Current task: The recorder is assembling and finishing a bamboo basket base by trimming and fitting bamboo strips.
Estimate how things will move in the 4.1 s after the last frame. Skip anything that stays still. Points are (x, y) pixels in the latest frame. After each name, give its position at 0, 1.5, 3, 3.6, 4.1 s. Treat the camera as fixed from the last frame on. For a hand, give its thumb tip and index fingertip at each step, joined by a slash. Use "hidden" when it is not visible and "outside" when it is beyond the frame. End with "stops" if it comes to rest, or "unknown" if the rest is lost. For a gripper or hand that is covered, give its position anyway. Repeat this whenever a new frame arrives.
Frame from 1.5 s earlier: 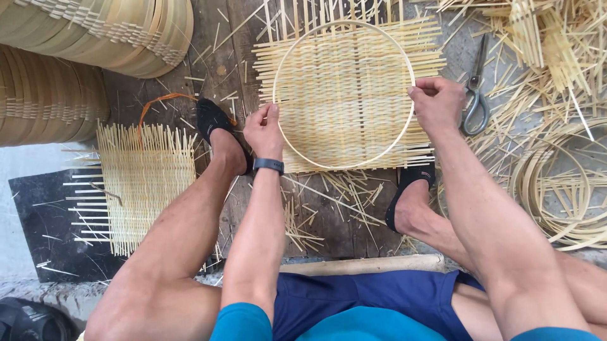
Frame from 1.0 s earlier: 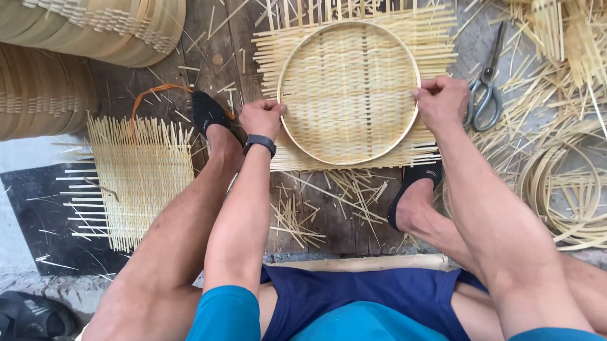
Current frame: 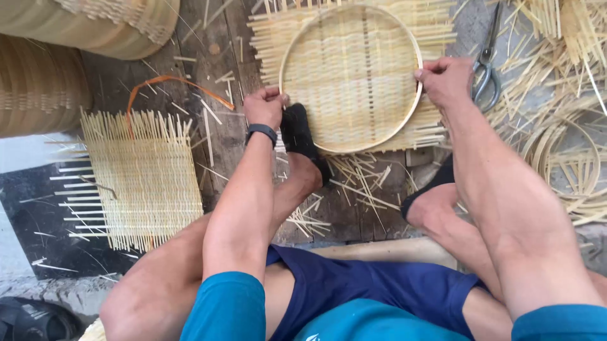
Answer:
thin bamboo hoop: (350, 78) (351, 58) (346, 71) (335, 83) (356, 60)
woven bamboo mat: (352, 78) (354, 48) (346, 71) (335, 83) (356, 60)
left hand: (284, 97)/(279, 91) outside (243, 38)/(253, 41) (261, 69)/(266, 80) (245, 46)/(277, 52)
right hand: (417, 73)/(421, 69) outside outside (404, 75)/(405, 76) (454, 16)/(428, 38)

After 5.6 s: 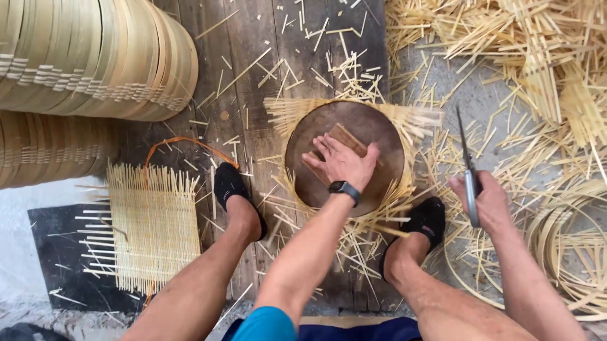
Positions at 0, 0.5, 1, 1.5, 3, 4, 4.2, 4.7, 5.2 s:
thin bamboo hoop: (345, 157) (340, 163) (345, 166) (342, 173) (350, 170) (349, 178) (348, 178) (343, 174) (341, 174)
woven bamboo mat: (345, 157) (340, 163) (345, 166) (342, 173) (350, 170) (349, 178) (348, 178) (343, 174) (341, 174)
round wooden mold with two cleats: (345, 157) (340, 163) (347, 166) (346, 174) (350, 170) (349, 178) (348, 178) (343, 174) (341, 174)
large metal scissors: (469, 170) (456, 177) (447, 182) (416, 168) (423, 146) (410, 146) (414, 152) (415, 145) (413, 145)
left hand: (376, 145)/(323, 133) (367, 174)/(315, 129) (369, 141)/(335, 74) (367, 152)/(339, 87) (377, 180)/(360, 140) (383, 200)/(375, 181) (391, 196)/(378, 176) (369, 189)/(339, 145) (358, 200)/(352, 147)
right hand: (451, 181)/(467, 182) (440, 188)/(460, 187) (434, 197)/(455, 193) (421, 176)/(442, 169) (433, 159)/(449, 146) (411, 160)/(438, 139) (425, 163)/(435, 156) (427, 159)/(442, 150) (422, 158)/(437, 149)

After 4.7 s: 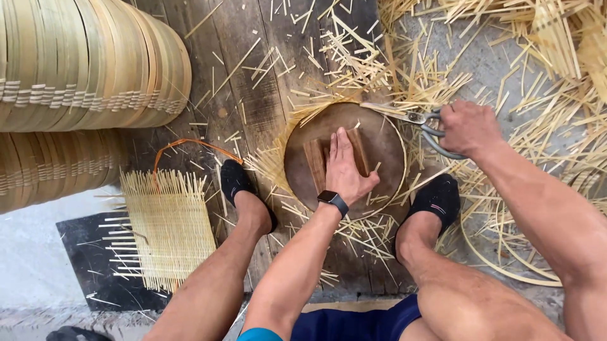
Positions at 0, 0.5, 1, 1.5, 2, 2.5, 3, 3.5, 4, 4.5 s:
large metal scissors: (419, 121) (417, 122) (415, 122) (414, 122) (408, 130) (408, 131) (418, 129) (425, 127) (424, 125) (484, 100)
left hand: (373, 172)/(338, 129) (363, 184)/(352, 130) (360, 187)/(366, 139) (348, 190)/(376, 159) (364, 164)/(336, 147) (358, 134)/(332, 132) (377, 148)/(353, 137) (382, 168)/(367, 149) (380, 187)/(372, 164) (380, 160)/(372, 126)
right hand: (433, 135)/(449, 124) (428, 134)/(444, 124) (420, 131)/(443, 115) (419, 137)/(438, 111) (414, 144)/(433, 117) (418, 140)/(437, 114) (429, 149)/(445, 118) (439, 133)/(451, 124) (435, 137)/(448, 123) (474, 119)/(512, 110)

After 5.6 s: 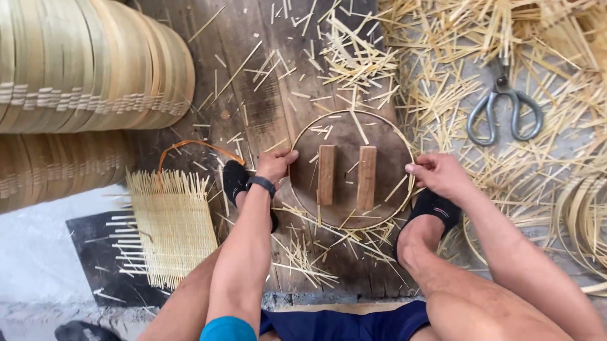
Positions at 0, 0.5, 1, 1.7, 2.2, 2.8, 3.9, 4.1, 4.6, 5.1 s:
thin bamboo hoop: (352, 170) (349, 166) (348, 150) (330, 137) (364, 134) (252, 127) (338, 102) (213, 71) outside outside
woven bamboo mat: hidden hidden hidden hidden (368, 117) (259, 120) (347, 94) (246, 49) outside outside
round wooden mold with two cleats: (352, 170) (347, 167) (344, 153) (326, 145) (326, 217) (365, 199) (254, 246) stops
left hand: (296, 153)/(294, 151) (299, 186)/(299, 195) (308, 188)/(311, 189) (306, 182)/(293, 168) (345, 166)/(327, 129) (174, 115)/(206, 117) (333, 177)/(345, 157) (224, 149)/(229, 124) outside outside
right hand: (410, 167)/(413, 162) (406, 169)/(412, 171) (406, 157)/(406, 165) (396, 156)/(410, 140) (371, 149)/(365, 137) (409, 176)/(395, 158) (415, 187)/(411, 179) (419, 180)/(414, 172) stops

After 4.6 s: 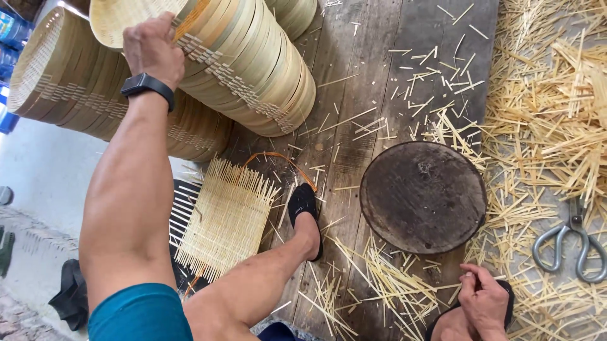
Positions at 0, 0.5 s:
thin bamboo hoop: (142, 11) (152, 20)

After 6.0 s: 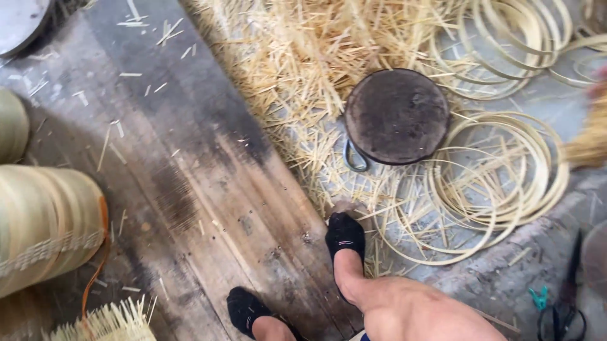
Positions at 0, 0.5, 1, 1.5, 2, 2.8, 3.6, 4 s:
round wooden mold with two cleats: (396, 117) (396, 117) (396, 117) (356, 130) (217, 223) (218, 230) hidden hidden
woven bamboo mat: (104, 327) (104, 327) (104, 327) (104, 327) outside outside (212, 213) (230, 228)
orange plastic string: (99, 265) (99, 265) (99, 265) (99, 265) (99, 265) (103, 327) (337, 183) (389, 151)

